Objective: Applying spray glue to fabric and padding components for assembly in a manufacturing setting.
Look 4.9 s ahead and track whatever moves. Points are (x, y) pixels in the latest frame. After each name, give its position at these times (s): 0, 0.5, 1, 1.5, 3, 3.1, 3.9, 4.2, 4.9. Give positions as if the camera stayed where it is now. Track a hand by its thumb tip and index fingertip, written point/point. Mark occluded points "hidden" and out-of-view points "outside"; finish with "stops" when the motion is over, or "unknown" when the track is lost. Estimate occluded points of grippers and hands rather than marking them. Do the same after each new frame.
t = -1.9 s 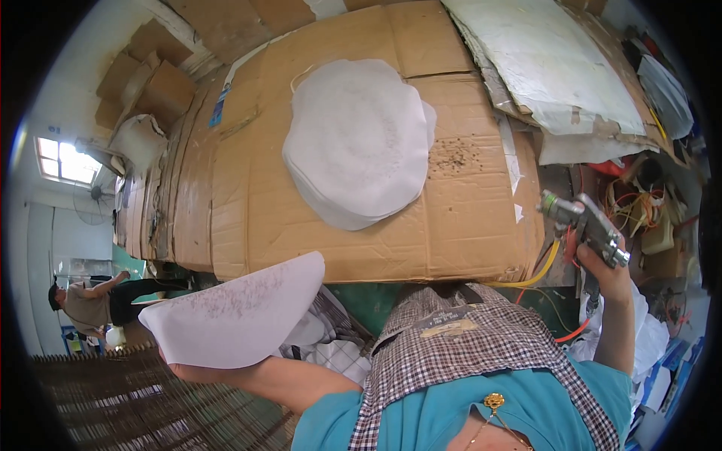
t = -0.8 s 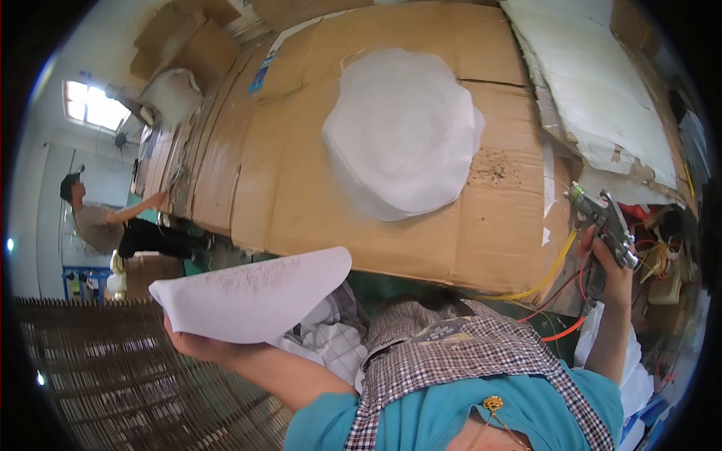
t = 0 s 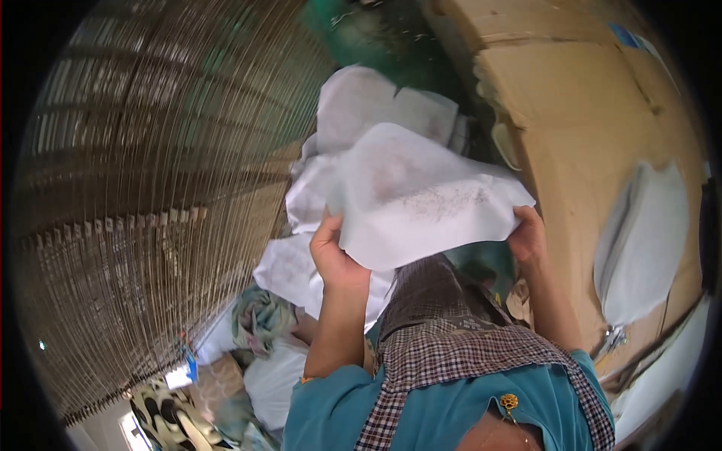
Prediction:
metal spray glue gun: (614, 337) hidden hidden hidden hidden hidden (621, 344) (622, 375) (585, 446)
white fabric piece: (420, 200) (336, 179) (378, 203) (380, 213) (591, 430) stops
white fabric piece: (645, 240) (645, 240) (645, 240) (645, 240) (645, 240) (645, 240) (645, 240) (645, 250) (619, 234)
wire rack shelf: hidden hidden hidden hidden (304, 221) (334, 212) (585, 410) stops
left hand: (331, 214)/(340, 192) (308, 238)/(309, 229) (356, 273)/(358, 271) (372, 284)/(377, 284) (322, 266)/(318, 265) (347, 270)/(348, 268) (589, 234)/(585, 228) (599, 253)/(591, 247) (638, 156)/(644, 148)
right hand: (516, 208)/(504, 192) (393, 178)/(390, 170) (422, 220)/(421, 216) (416, 208)/(414, 204) (493, 234)/(489, 228) (503, 237)/(500, 230) (596, 338)/(615, 336) (600, 370)/(616, 366) outside/(599, 440)

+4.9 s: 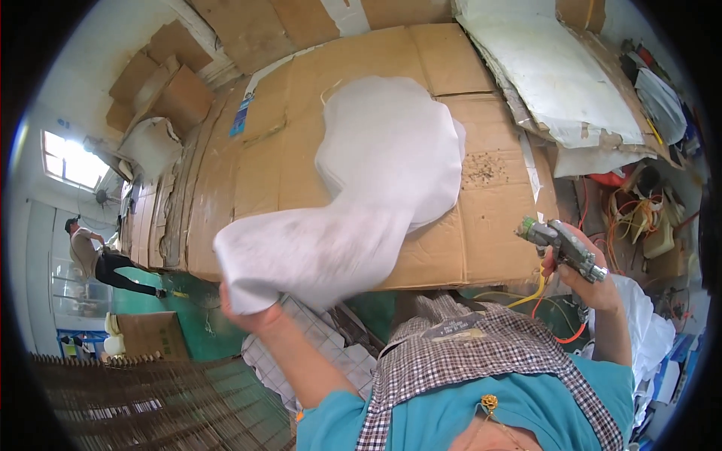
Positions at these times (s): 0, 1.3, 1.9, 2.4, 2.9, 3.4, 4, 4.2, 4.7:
metal spray glue gun: (563, 245) (588, 258) (614, 236) (607, 236) (582, 200) (600, 236) (552, 168) (478, 183) (478, 179)
white fabric piece: (316, 250) (267, 315) (264, 325) (276, 316) (272, 317) (273, 308) (278, 321) (281, 326) (317, 379)
left hand: (226, 277)/(234, 250) (198, 337)/(200, 301) (201, 346)/(201, 309) (205, 335)/(209, 299) (208, 330)/(214, 295) (209, 322)/(216, 287) (212, 342)/(220, 309) (210, 364)/(212, 339) (255, 436)/(250, 423)
right hand: (560, 270)/(557, 221) (588, 288)/(583, 239) (608, 269)/(609, 226) (603, 265)/(602, 221) (580, 225)/(578, 189) (599, 261)/(599, 215) (545, 191)/(546, 176) (469, 205)/(468, 185) (314, 324)/(305, 319)

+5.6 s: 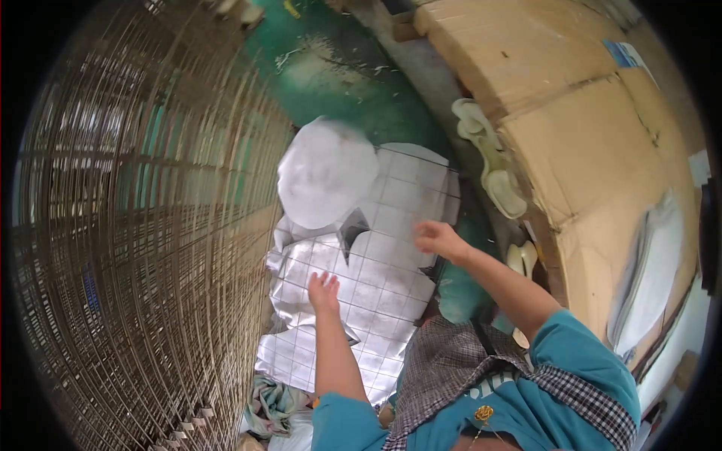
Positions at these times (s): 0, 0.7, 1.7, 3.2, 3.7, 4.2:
metal spray glue gun: (626, 357) (626, 357) hidden (622, 355) (632, 401) (632, 440)
white fabric piece: (650, 271) (651, 277) (526, 307) (470, 251) stops
left hand: (315, 273)/(316, 271) (600, 321)/(600, 312) (449, 369)/(443, 345) (478, 324)/(472, 312) (492, 301)/(489, 288) (507, 292)/(505, 280)
right hand: (422, 242)/(418, 230) (619, 319)/(621, 320) (623, 237)/(620, 234) (610, 364)/(625, 357) (621, 407)/(632, 397) (620, 442)/(637, 428)

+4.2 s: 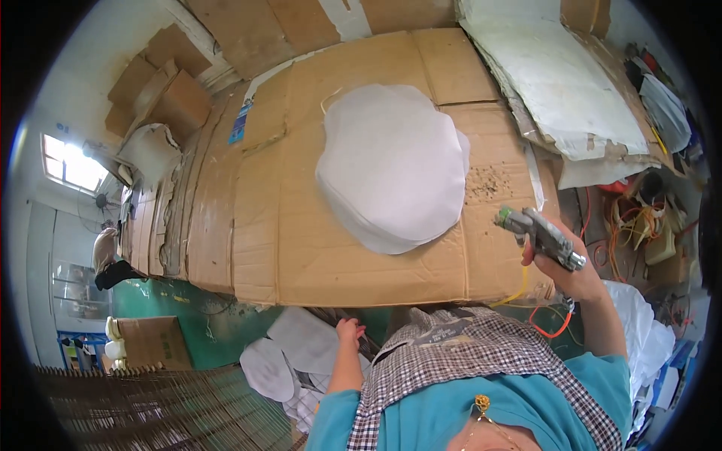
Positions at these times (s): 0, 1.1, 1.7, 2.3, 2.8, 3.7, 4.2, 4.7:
metal spray glue gun: (541, 235) (609, 275) (602, 243) (613, 272) (594, 260) (575, 282) (585, 297) (588, 306)
white fabric piece: (393, 166) (393, 166) (393, 166) (392, 164) (393, 161) (270, 313) (243, 329) (254, 331)
left hand: (356, 322)/(354, 316) (323, 331)/(317, 328) (353, 246)/(348, 239) (382, 223)/(376, 225) (403, 217)/(394, 220) (194, 295)/(194, 276) (181, 346)/(176, 325) (188, 340)/(188, 312)
right hand: (537, 261)/(532, 216) (595, 293)/(601, 250) (583, 263)/(587, 222) (598, 298)/(600, 254) (591, 273)/(588, 253) (580, 278)/(575, 253) (586, 306)/(586, 259) (589, 316)/(590, 271)

